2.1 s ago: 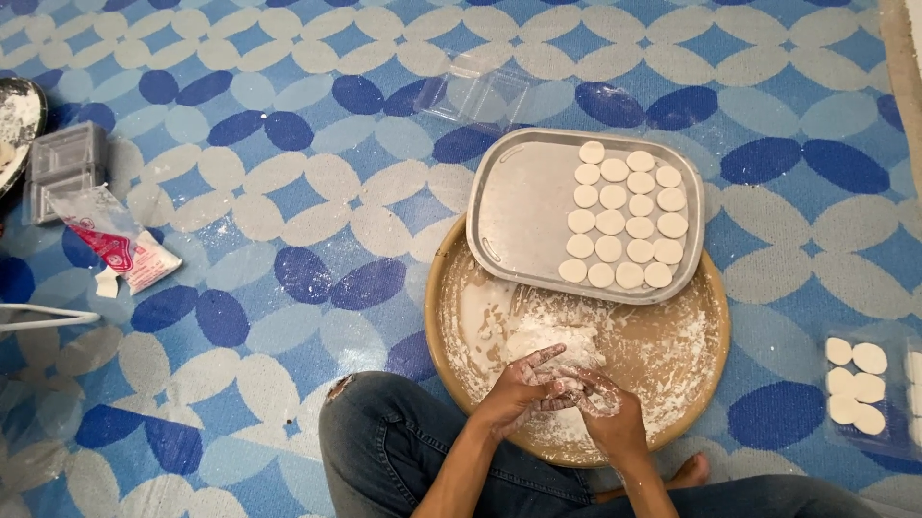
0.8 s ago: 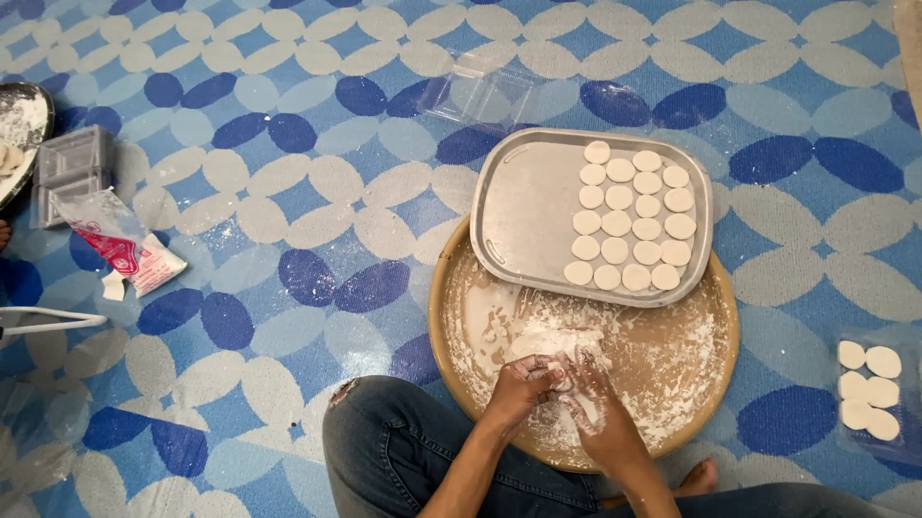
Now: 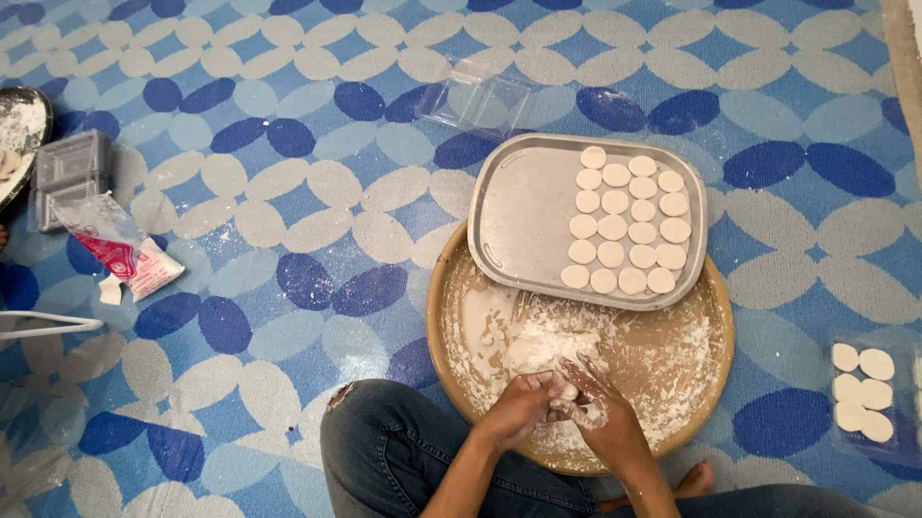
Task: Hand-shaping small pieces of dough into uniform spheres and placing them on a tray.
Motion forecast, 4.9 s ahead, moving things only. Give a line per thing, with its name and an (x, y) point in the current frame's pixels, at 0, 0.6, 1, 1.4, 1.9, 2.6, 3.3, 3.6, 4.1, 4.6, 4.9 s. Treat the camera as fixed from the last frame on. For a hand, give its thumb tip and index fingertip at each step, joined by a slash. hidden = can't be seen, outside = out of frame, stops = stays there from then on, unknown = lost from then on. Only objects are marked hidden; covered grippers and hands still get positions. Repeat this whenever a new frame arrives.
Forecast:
left hand: (561, 384)/(570, 389) (549, 390)/(548, 370) (563, 398)/(572, 374) (562, 399)/(564, 372) (552, 389)/(563, 357) (556, 404)/(566, 380) (557, 392)/(571, 384) (558, 394)/(558, 376) (555, 385)/(564, 380) (564, 388)/(571, 373) (566, 387)/(581, 375)
right hand: (563, 404)/(563, 376) (558, 413)/(556, 368) (574, 422)/(578, 386) (553, 413)/(556, 379) (588, 425)/(583, 380) (565, 410)/(567, 382) (589, 417)/(588, 385) (565, 420)/(564, 365) (573, 411)/(568, 371) (632, 391)/(625, 332) (631, 392)/(615, 347)

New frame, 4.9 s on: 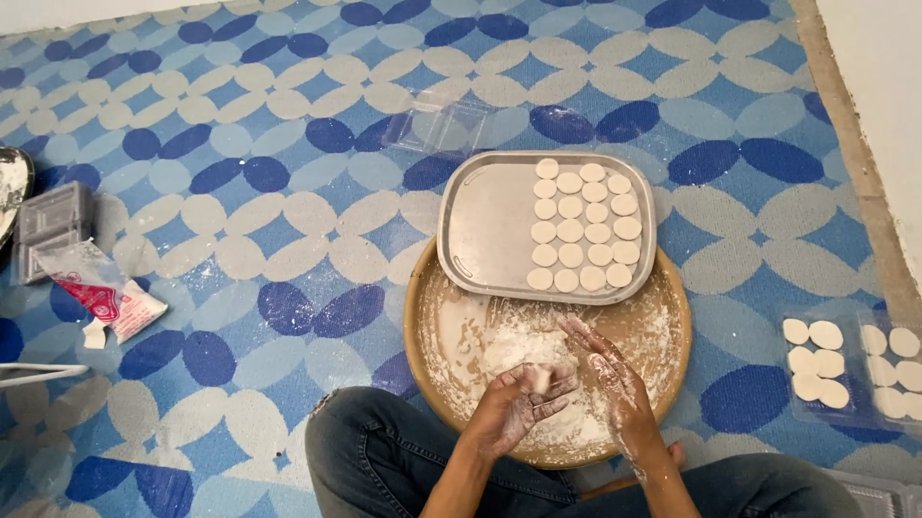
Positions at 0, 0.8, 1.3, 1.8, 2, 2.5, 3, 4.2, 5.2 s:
small white dough ball: (537, 378) (516, 392) (553, 415) (535, 402) (555, 399) (554, 406) (554, 413) (569, 405) (552, 409)
left hand: (535, 376)/(549, 365) (514, 357)/(533, 332) (519, 360)/(558, 337) (507, 340)/(567, 327) (534, 347)/(588, 349) (526, 345)/(559, 360) (509, 350)/(565, 320) (528, 353)/(575, 334) (586, 379)/(542, 346)
right hand: (589, 371)/(573, 333) (581, 375)/(569, 335) (554, 392)/(556, 341) (537, 418)/(523, 319) (559, 400)/(533, 288) (513, 397)/(496, 312) (551, 382)/(525, 331) (574, 349)/(560, 290) (504, 415)/(502, 349)

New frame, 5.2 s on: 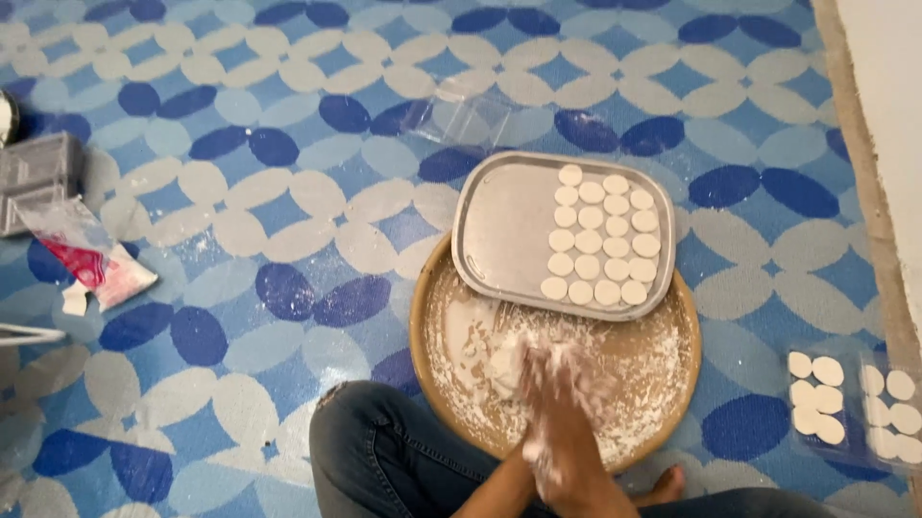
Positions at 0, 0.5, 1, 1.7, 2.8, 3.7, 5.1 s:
small white dough ball: (563, 424) (553, 424) (550, 409) (545, 388) (547, 393) (522, 382) (529, 402)
left hand: (603, 397)/(565, 361) (514, 362)/(587, 361) (529, 358)/(569, 377) (547, 389)/(560, 366) (549, 403)/(548, 383) (532, 389)/(523, 373) (535, 402)/(544, 368)
right hand: (522, 428)/(522, 359) (610, 442)/(579, 337) (524, 368)/(539, 310) (595, 383)/(597, 328) (565, 412)/(565, 390) (586, 393)/(590, 371) (554, 431)/(545, 391)

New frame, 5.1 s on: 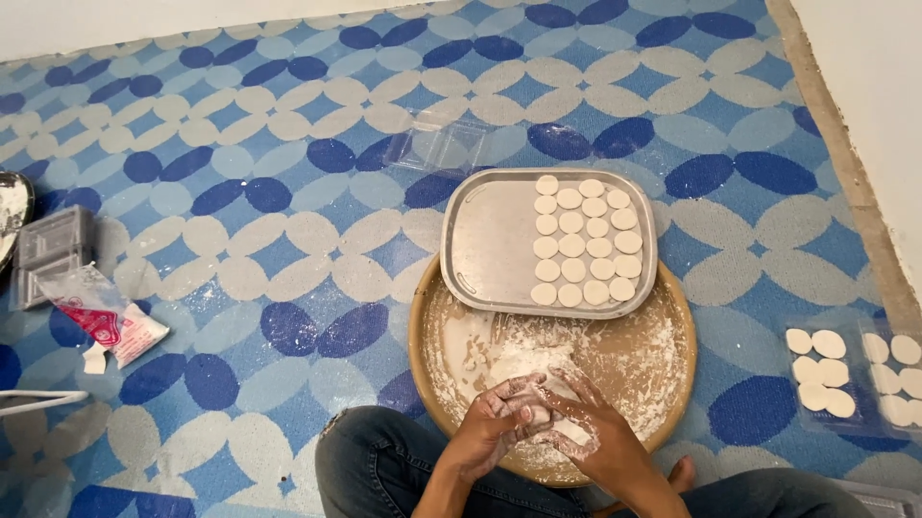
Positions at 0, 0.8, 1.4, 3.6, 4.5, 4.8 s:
small white dough ball: (526, 413) (546, 412) (530, 387) hidden hidden (532, 408)
left hand: (529, 412)/(537, 377) (540, 408)/(550, 367) (534, 390)/(538, 362) (515, 391)/(562, 365) (487, 363)/(529, 341) (493, 371)/(550, 351)
right hand: (554, 439)/(541, 400) (564, 422)/(547, 394) (594, 397)/(577, 358) (520, 402)/(532, 341) (517, 411)/(515, 337) (515, 376)/(516, 319)

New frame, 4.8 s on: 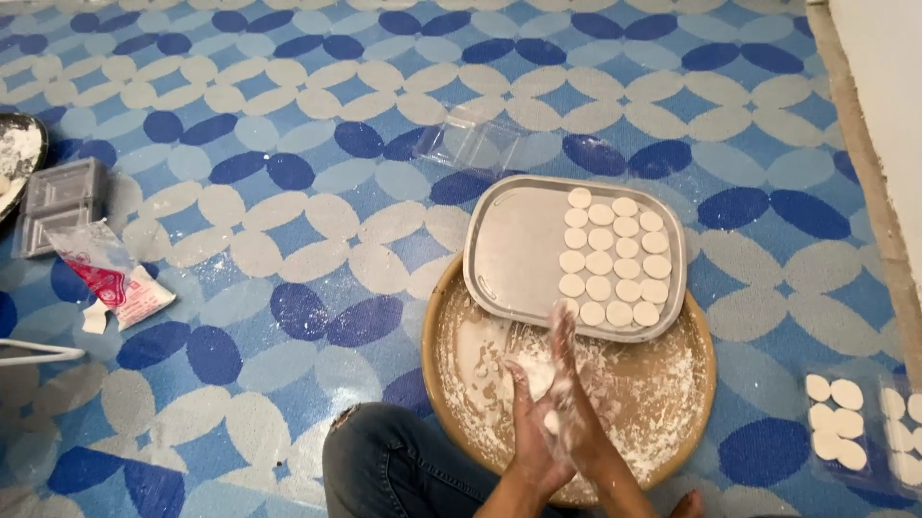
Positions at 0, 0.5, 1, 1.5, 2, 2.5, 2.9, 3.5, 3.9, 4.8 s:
small white dough ball: (553, 422) (563, 416) (572, 450) (579, 454) (565, 439) (575, 420) (574, 419) hidden hidden (596, 436)
left hand: (511, 378)/(570, 365) (519, 367)/(571, 341) (534, 378)/(595, 362) (520, 382)/(590, 356) (501, 378)/(537, 323) (521, 379)/(553, 335) (534, 377)/(589, 349) (545, 365)/(581, 338) (541, 382)/(589, 363) (571, 383)/(603, 391)
right hand: (544, 387)/(558, 332) (597, 385)/(598, 321) (602, 430)/(571, 374) (623, 423)/(597, 344) outside/(603, 457) (612, 490)/(606, 407) (609, 405)/(607, 339) (585, 386)/(582, 318) (567, 370)/(603, 303) (633, 372)/(633, 324)

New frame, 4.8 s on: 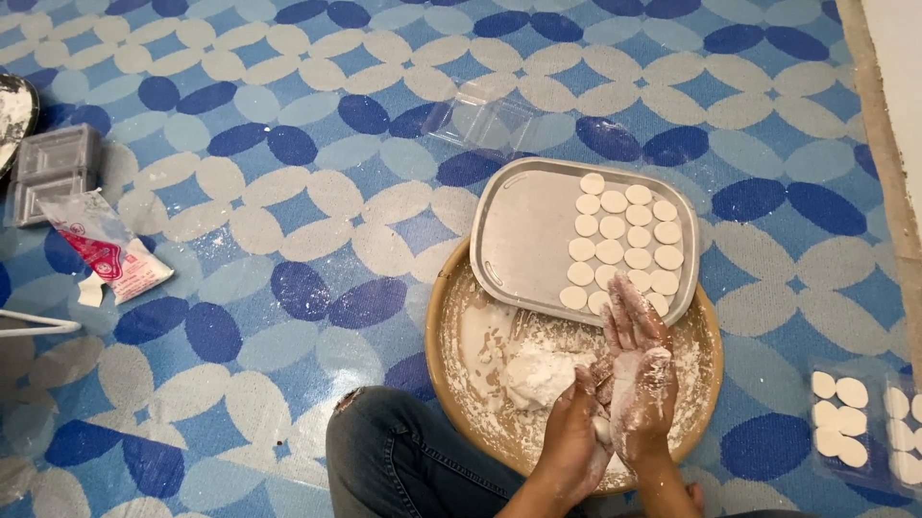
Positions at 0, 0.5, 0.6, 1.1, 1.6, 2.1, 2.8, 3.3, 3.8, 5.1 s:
small white dough ball: (601, 427) (569, 372) (569, 371) (573, 388) (567, 389) (559, 386) (547, 381) hidden hidden hidden
left hand: (577, 373)/(609, 382) (518, 360)/(574, 350) (524, 360)/(570, 343) (529, 358)/(553, 324) (552, 361)/(568, 333) (582, 387)/(572, 321) (572, 390)/(572, 334) (533, 366)/(607, 367) (544, 366)/(605, 356) (556, 362)/(591, 360)
right hand: (642, 365)/(644, 317) (580, 436)/(579, 402) (585, 442)/(584, 407) (577, 434)/(581, 398) (579, 403)/(598, 356) (612, 390)/(597, 361) (687, 374)/(645, 333) (626, 378)/(581, 325) (557, 385)/(553, 335) (589, 373)/(570, 325)

